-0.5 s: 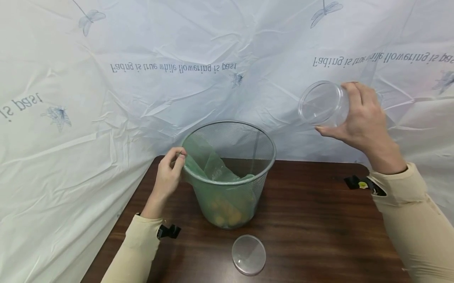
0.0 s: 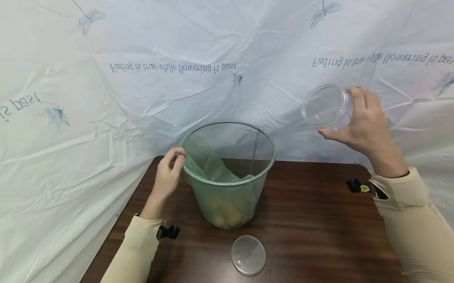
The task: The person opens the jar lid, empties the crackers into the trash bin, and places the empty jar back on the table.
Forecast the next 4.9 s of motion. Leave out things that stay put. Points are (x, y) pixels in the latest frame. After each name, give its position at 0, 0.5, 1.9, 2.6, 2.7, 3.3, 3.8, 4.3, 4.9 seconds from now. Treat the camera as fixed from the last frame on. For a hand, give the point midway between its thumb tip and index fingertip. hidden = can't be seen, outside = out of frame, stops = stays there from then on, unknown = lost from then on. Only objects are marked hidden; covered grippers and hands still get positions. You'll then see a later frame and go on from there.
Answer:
clear plastic jar: (330, 109) (333, 114) (336, 127) (338, 137) (338, 137) (338, 141) (339, 145) (339, 149) (339, 152)
right hand: (338, 113) (341, 117) (343, 129) (344, 137) (344, 137) (343, 140) (344, 144) (344, 146) (343, 150)

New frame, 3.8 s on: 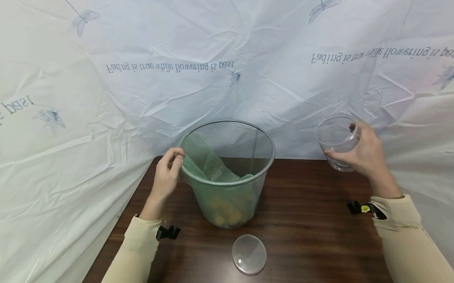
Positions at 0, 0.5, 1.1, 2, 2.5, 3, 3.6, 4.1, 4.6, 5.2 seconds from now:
clear plastic jar: (339, 143) (339, 146) (339, 150) (341, 159) (342, 161) (342, 165) (342, 169) (342, 174) (340, 176) (338, 179)
right hand: (344, 142) (344, 144) (343, 148) (346, 156) (346, 157) (347, 161) (348, 165) (347, 169) (345, 171) (342, 174)

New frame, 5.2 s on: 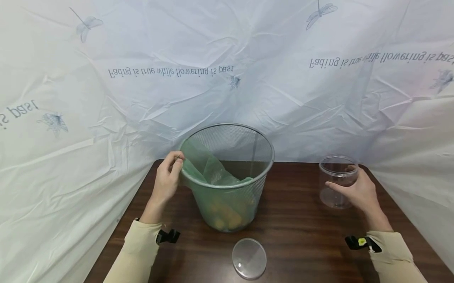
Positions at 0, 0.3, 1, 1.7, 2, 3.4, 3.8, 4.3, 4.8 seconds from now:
clear plastic jar: (337, 182) (337, 183) (337, 185) (337, 188) (336, 188) (340, 192) (340, 194) (343, 197) (344, 198)
right hand: (341, 176) (342, 177) (343, 180) (342, 183) (343, 183) (349, 187) (348, 190) (350, 196) (351, 197)

